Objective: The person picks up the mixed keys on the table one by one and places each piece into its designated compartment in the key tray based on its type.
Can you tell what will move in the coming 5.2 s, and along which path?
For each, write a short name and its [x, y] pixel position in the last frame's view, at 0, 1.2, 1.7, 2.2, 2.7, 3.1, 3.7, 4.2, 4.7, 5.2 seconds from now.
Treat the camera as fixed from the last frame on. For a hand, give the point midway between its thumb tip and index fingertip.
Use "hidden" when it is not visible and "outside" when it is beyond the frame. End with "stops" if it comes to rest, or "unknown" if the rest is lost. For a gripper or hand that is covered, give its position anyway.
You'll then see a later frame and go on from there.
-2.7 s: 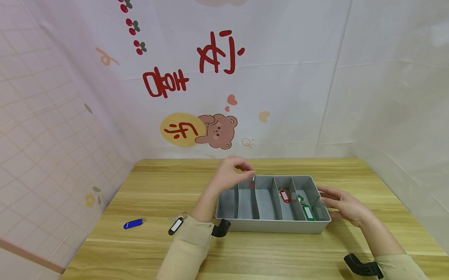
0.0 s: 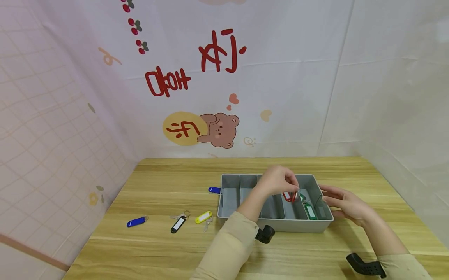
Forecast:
key with red tag: [293, 198] [286, 204] stops
left hand: [299, 190] [294, 188] [294, 186] [295, 183] [287, 178] [282, 176] [270, 175] [253, 169] [237, 165] [225, 165]

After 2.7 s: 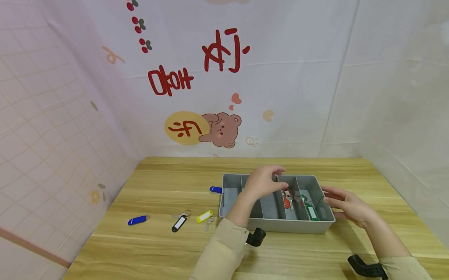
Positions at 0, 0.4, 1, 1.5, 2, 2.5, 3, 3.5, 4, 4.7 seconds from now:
left hand: [289, 179] [284, 176] [273, 175] [256, 170] [239, 165] [227, 164] [220, 164] [218, 172] [221, 182] [224, 188]

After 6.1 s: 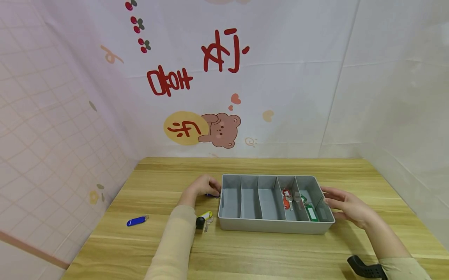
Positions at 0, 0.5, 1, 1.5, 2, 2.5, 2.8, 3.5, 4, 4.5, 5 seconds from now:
key with blue tag: [212, 195] [211, 195] [213, 196] [213, 191] [212, 188] [212, 184] [212, 180] [218, 173] [227, 168] [236, 168] [247, 168]
left hand: [220, 194] [221, 194] [218, 189] [215, 183] [213, 179] [212, 175] [212, 171] [218, 164] [227, 159] [236, 157] [248, 157]

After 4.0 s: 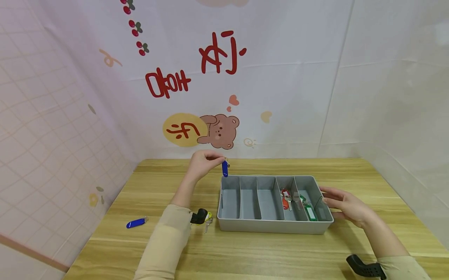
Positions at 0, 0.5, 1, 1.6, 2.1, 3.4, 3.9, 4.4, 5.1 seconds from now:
key with blue tag: [225, 169] [234, 168] [245, 168] [257, 173] [267, 176] [273, 182] [269, 185] [267, 189] [263, 197]
left hand: [225, 159] [234, 157] [246, 157] [259, 163] [270, 166] [277, 174] [273, 178] stops

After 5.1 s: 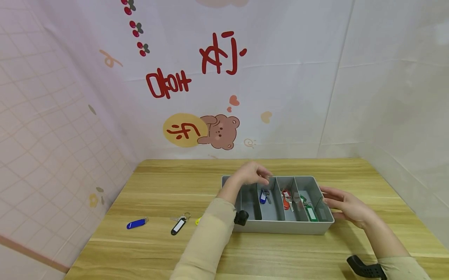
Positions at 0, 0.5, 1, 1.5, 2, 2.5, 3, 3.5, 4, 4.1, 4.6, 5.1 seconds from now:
left hand: [271, 180] [273, 178] [274, 177] [271, 180] [265, 182] [255, 186] [240, 188] [229, 193] [212, 195] [210, 195] [191, 194] [168, 192]

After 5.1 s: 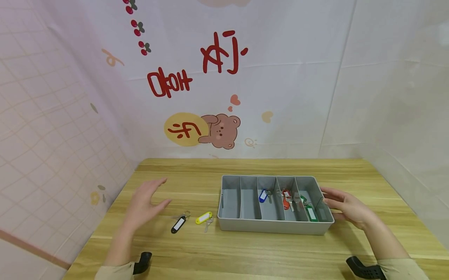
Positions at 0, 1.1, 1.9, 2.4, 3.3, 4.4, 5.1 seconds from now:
key with blue tag: [137, 221] [137, 221] [137, 221] [137, 222] [138, 224] [141, 218] [156, 207]
left hand: [168, 190] [147, 205] [145, 215] [146, 217] [145, 219] [144, 212] [153, 201]

